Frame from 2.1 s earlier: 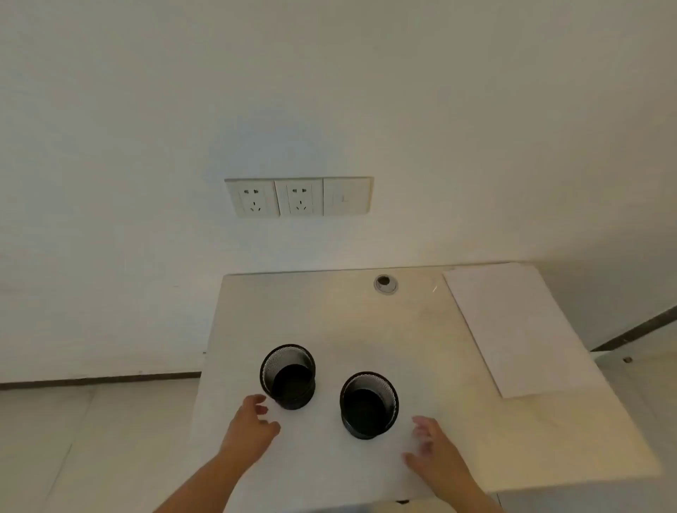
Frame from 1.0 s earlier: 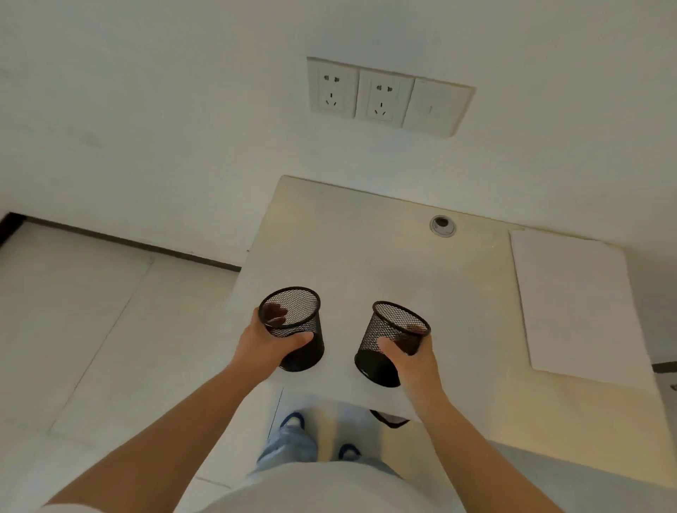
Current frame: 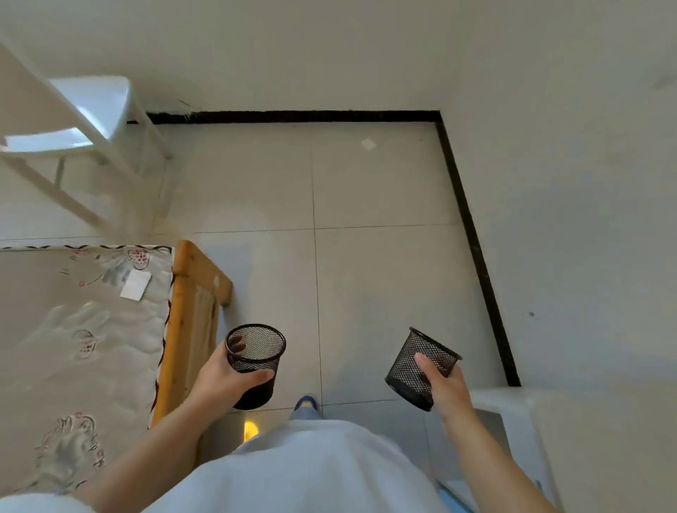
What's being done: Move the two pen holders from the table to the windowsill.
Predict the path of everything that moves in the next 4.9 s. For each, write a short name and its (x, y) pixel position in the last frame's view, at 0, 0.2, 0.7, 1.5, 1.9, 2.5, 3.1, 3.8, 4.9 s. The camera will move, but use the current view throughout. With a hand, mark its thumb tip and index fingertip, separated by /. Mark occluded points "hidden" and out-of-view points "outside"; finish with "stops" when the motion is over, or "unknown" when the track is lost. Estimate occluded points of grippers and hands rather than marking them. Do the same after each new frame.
black mesh pen holder: (255, 365) (226, 306) (199, 186) (123, 51) (93, 1) outside outside outside outside
black mesh pen holder: (422, 368) (385, 308) (329, 163) (225, 38) outside outside outside outside outside
left hand: (273, 372)/(246, 341) (243, 307)/(217, 287) (217, 182)/(189, 175) (135, 47)/(115, 47) outside/(85, 1) outside outside outside outside
right hand: (414, 356)/(421, 354) (375, 295)/(382, 296) (316, 150)/(325, 156) (210, 24)/(223, 35) outside outside outside outside outside

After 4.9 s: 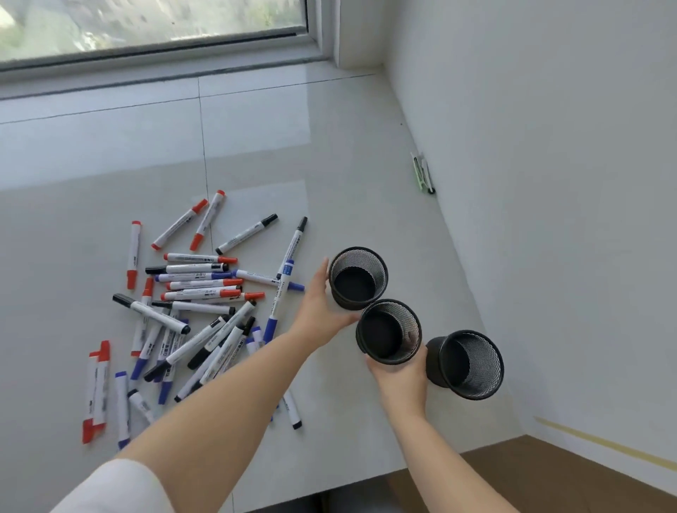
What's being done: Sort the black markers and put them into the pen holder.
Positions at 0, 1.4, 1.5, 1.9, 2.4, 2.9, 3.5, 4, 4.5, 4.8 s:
black mesh pen holder: (358, 278) (379, 273) stops
black mesh pen holder: (388, 331) (414, 323) stops
bunch of black markers: (142, 407) (146, 423) (150, 423) (155, 392) (184, 338) (208, 331) (174, 355) (109, 422) outside outside
bunch of black markers: hidden (171, 419) (167, 415) (236, 408) (215, 402) (226, 390) (240, 367) (220, 381) outside outside
left hand: (362, 316)/(327, 261) (142, 430)/(166, 395) (147, 427)/(167, 399) (158, 390)/(160, 385) (192, 339)/(185, 330) (220, 334)/(208, 327) (192, 360)/(178, 367) (136, 415)/(124, 431) outside outside
right hand: (364, 354)/(394, 336) (191, 405)/(198, 421) (188, 408)/(186, 421) (250, 403)/(252, 407) (218, 393)/(246, 391) (239, 381)/(240, 398) (232, 358)/(257, 362) (232, 368)/(232, 379) (37, 463)/(31, 470) outside

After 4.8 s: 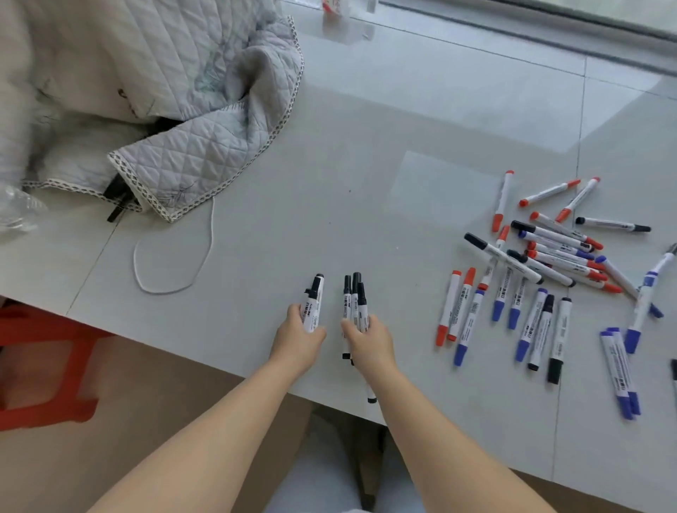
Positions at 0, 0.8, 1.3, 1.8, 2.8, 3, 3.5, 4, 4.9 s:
bunch of black markers: (311, 315) (306, 297) (328, 292) (308, 300) stops
bunch of black markers: (355, 317) (349, 303) (354, 309) stops
pair of black markers: (504, 258) (504, 258) (504, 258) (504, 258) (521, 267) (536, 267) (528, 266) (360, 294) (282, 302)
pair of black markers: (550, 336) (550, 336) (550, 336) (548, 337) (551, 336) (546, 333) (565, 340) (447, 332) (374, 337)
left hand: (320, 325)/(309, 312) (314, 306)/(298, 278) (345, 295)/(330, 265) (503, 281)/(512, 256) (525, 265)/(529, 259) (542, 269)/(533, 263) (532, 260)/(521, 278) (369, 287)/(364, 282) (286, 297)/(267, 281)
right hand: (345, 321)/(347, 330) (348, 313)/(367, 284) (399, 321)/(409, 298) (572, 371)/(570, 358) (571, 342)/(570, 341) (550, 334)/(553, 338) (551, 342)/(563, 356) (431, 336)/(434, 334) (375, 329)/(387, 324)

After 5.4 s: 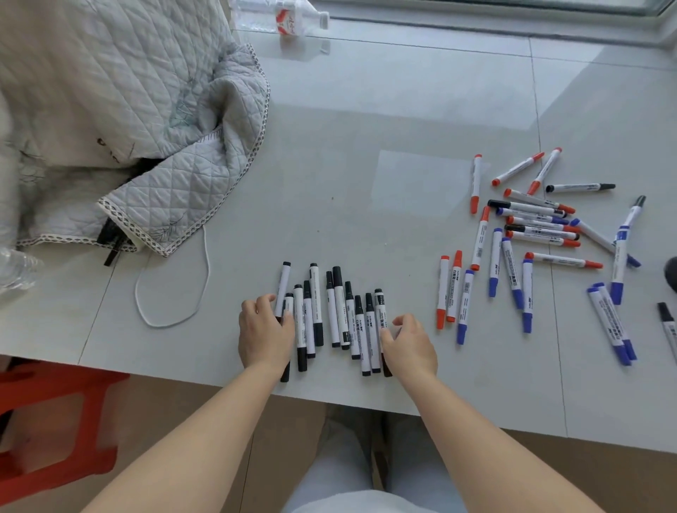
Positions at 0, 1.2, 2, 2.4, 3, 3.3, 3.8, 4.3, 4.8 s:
bunch of three black markers: (669, 328) (658, 325) (549, 231) (557, 231) (674, 208) (656, 212) (638, 214) (660, 190) (557, 223)
pair of black markers: (526, 208) (526, 208) (514, 210) (517, 205) (515, 212) (516, 203) (555, 180) (571, 165) (472, 203)
left hand: (285, 311)/(270, 297) (542, 270)/(538, 259) (511, 188)/(501, 193) (526, 185)/(507, 192) (523, 191)/(512, 194) (527, 176)/(529, 151) (591, 176)/(576, 169) (607, 156)/(588, 154) (495, 195)/(484, 203)
right hand: (386, 326)/(395, 319) (662, 343)/(662, 332) (564, 228)/(553, 226) (573, 249)/(572, 236) (657, 211)/(662, 226) (645, 213)/(637, 223) (629, 220)/(633, 230) (645, 199)/(658, 209) (535, 242)/(542, 244)

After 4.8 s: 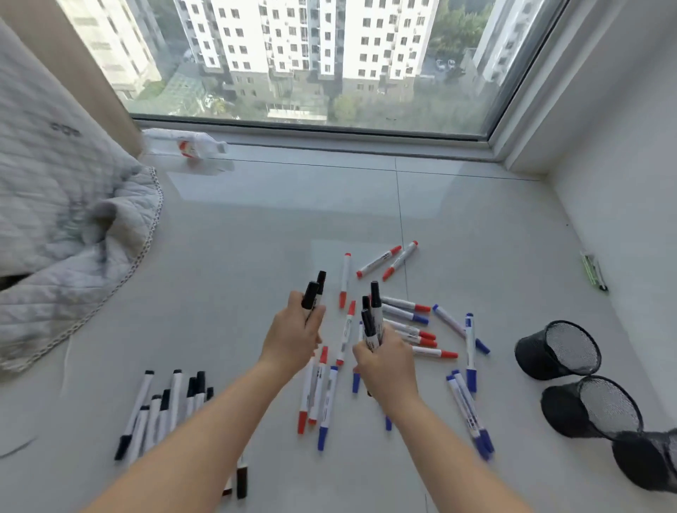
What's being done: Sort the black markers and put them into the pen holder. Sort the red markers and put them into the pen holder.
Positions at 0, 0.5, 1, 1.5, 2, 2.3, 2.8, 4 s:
bunch of black markers: (197, 396) (197, 396) (197, 396) (192, 420) (184, 421) (188, 421) (189, 411) (189, 411)
pair of black markers: (136, 423) (136, 423) (136, 423) (145, 417) (140, 411) (144, 412) (143, 397) (126, 420)
pair of black markers: (235, 476) (235, 476) (235, 476) (215, 438) (201, 442) (204, 443) (215, 435) (215, 435)
bunch of three black markers: (372, 326) (267, 416) (260, 410) (242, 400) (238, 392) (241, 392) (244, 410) (252, 407)
pair of black markers: (310, 307) (125, 406) (138, 407) (140, 403) (128, 400) (130, 401) (121, 415) (111, 414)
left hand: (320, 302)/(313, 308) (124, 399)/(125, 410) (132, 407)/(125, 392) (150, 418)/(127, 389) (147, 426)/(117, 396) (149, 428)/(123, 396) (159, 424)/(153, 388) (293, 388)/(324, 373)
right hand: (360, 343)/(362, 345) (248, 427)/(267, 428) (252, 416)/(272, 402) (220, 422)/(250, 391) (225, 412)/(245, 383) (231, 408)/(247, 379) (247, 423)/(260, 394) (388, 397)/(383, 384)

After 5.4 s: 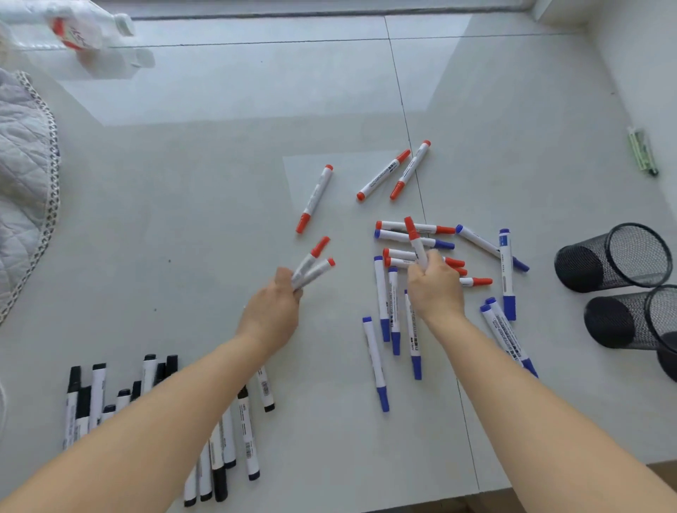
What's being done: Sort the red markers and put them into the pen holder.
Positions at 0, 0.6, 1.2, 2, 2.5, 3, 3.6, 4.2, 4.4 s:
bunch of red markers: (301, 275) (295, 184) (304, 211) (312, 409) (327, 422) (326, 415) (319, 422) stops
pair of red markers: (419, 250) (420, 227) (422, 204) (350, 398) (348, 405) (350, 405) (351, 416) stops
pair of red markers: (407, 260) (407, 260) (407, 260) (407, 260) (407, 260) (407, 260) (407, 260) (424, 260) (430, 251)
red marker: (469, 281) (469, 281) (469, 281) (469, 281) (469, 281) (469, 281) (469, 281) (448, 285) (448, 284)
left hand: (297, 284)/(287, 280) (297, 193)/(278, 191) (305, 236)/(300, 238) (318, 438)/(304, 435) (330, 428)/(319, 411) (330, 417)/(308, 392) (395, 285)/(385, 262) (416, 256)/(420, 240) (416, 243)/(415, 242)
right hand: (414, 260)/(413, 265) (407, 231)/(412, 226) (413, 215)/(430, 228) (345, 424)/(348, 403) (348, 425)/(355, 392) (352, 425)/(362, 390) (454, 300)/(450, 290) (451, 282)/(446, 273) (454, 281)/(446, 270)

